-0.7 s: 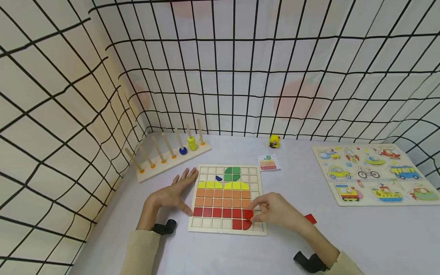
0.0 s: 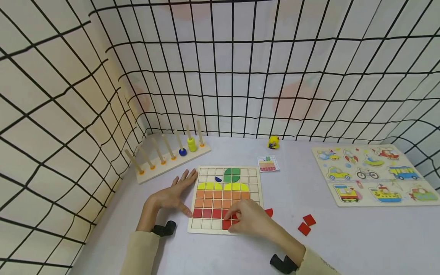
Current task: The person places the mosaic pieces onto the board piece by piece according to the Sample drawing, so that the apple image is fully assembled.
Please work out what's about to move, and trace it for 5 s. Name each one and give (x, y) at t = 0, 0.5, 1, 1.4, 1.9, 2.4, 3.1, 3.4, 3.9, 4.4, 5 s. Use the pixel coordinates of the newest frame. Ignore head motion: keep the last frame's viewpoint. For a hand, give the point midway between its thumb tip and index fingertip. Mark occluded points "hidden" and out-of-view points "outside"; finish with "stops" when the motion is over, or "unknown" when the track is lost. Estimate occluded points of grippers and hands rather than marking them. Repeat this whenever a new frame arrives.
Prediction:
red square tile: (309, 220) (309, 220) (307, 218) (305, 217) (303, 216) (301, 216) (277, 211) (229, 218) (216, 223) stops
right hand: (230, 225) (231, 223) (277, 210) (297, 214) (307, 216) (305, 213) (282, 212) (234, 219) (222, 224) (220, 224) (270, 207)

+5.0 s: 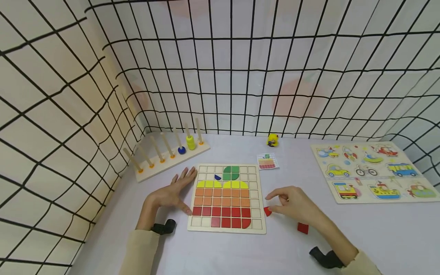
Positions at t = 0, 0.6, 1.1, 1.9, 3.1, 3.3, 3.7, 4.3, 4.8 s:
red square tile: (302, 228) (300, 223) (277, 210) (205, 221) stops
right hand: (269, 205) (303, 224) (280, 211) (210, 222) (270, 207) (269, 211) (278, 210) stops

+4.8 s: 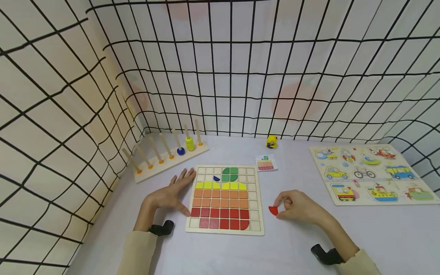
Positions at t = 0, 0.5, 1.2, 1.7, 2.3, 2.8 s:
red quarter-circle tile: (274, 210) (225, 212) (195, 221) stops
right hand: (278, 211) (230, 212) (200, 221) stops

